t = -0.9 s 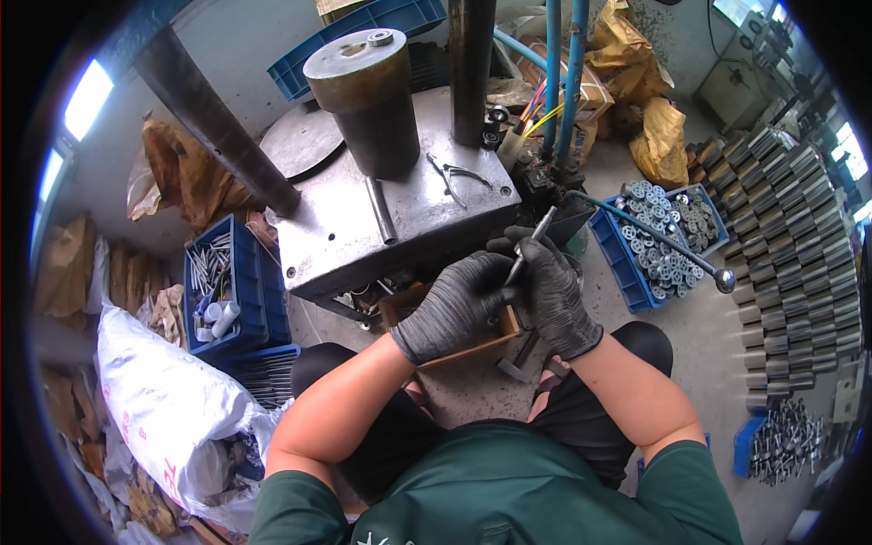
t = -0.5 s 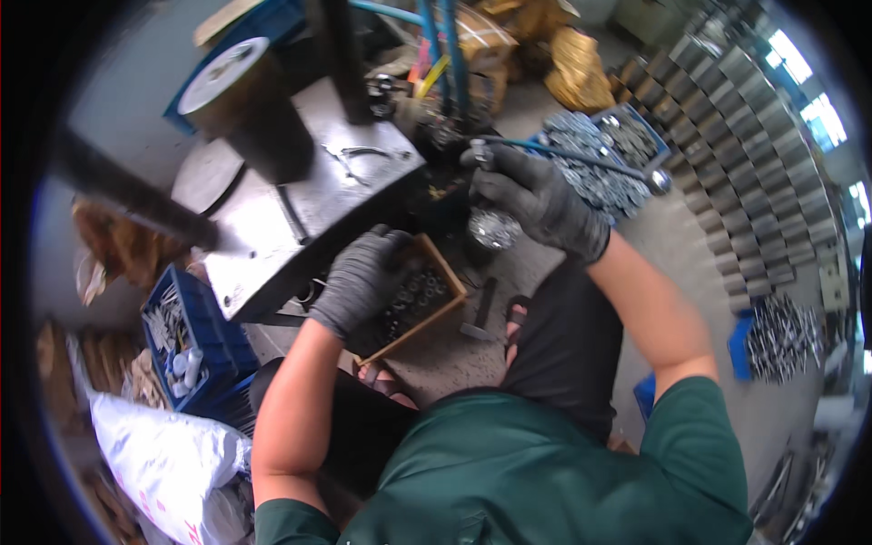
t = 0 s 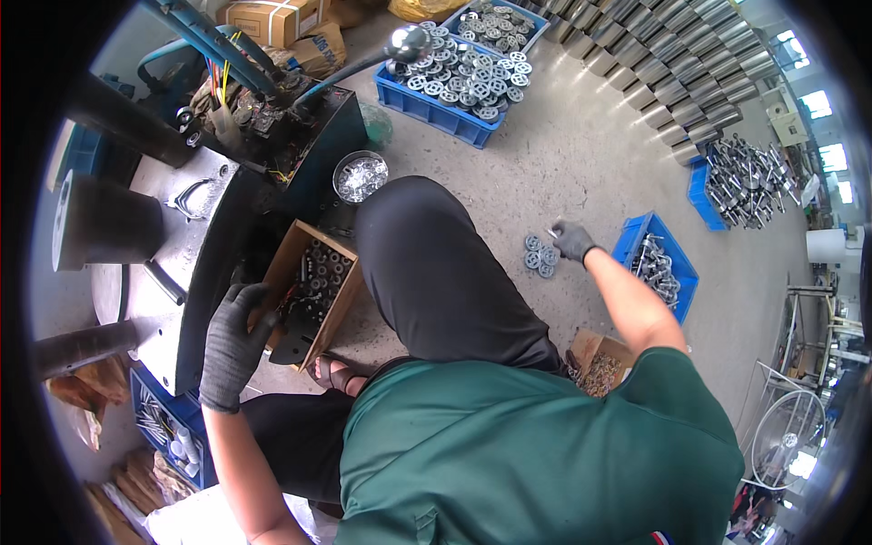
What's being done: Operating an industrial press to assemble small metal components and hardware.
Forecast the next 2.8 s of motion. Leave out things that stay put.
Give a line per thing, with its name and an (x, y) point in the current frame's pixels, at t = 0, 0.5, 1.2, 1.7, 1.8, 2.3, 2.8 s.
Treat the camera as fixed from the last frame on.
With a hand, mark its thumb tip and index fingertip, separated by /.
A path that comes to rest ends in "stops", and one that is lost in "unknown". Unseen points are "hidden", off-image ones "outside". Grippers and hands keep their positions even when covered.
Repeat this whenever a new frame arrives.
bunch of perforated metal discs: (541, 256) (541, 256) (530, 253) (526, 244) (533, 224) (326, 163) (238, 312)
left hand: (268, 318)/(263, 291) (290, 341)/(285, 325) (286, 343)/(280, 331) (299, 337)/(292, 323) (303, 324)/(297, 307) (309, 256)/(304, 236) (264, 267)/(266, 248)
right hand: (551, 237)/(547, 229) (551, 256)/(552, 253) (527, 251)/(540, 251) (528, 231)/(543, 238) (530, 215)/(543, 212) (372, 143)/(350, 113) (297, 289)/(277, 264)

